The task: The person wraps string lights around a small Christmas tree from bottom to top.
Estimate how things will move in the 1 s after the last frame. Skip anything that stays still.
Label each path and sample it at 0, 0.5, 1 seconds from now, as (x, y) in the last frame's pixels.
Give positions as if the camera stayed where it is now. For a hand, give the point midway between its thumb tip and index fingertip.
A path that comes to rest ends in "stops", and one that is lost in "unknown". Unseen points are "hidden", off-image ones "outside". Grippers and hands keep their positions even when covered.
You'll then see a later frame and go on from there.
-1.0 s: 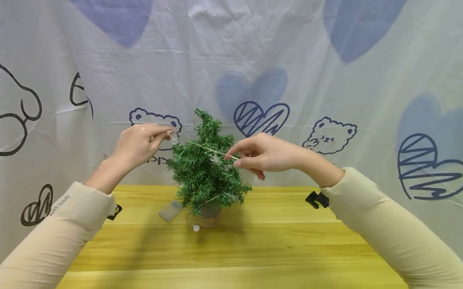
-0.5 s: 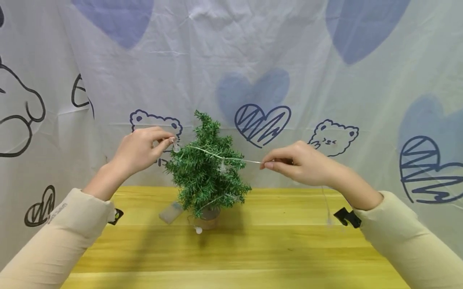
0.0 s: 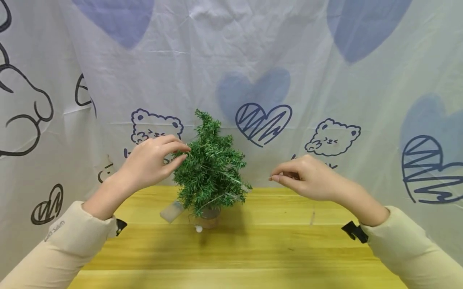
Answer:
string lights with clear ornaments: (233, 178) (236, 167) (228, 154)
left hand: (188, 153) (198, 121) (201, 100)
right hand: (268, 177) (263, 141) (236, 117)

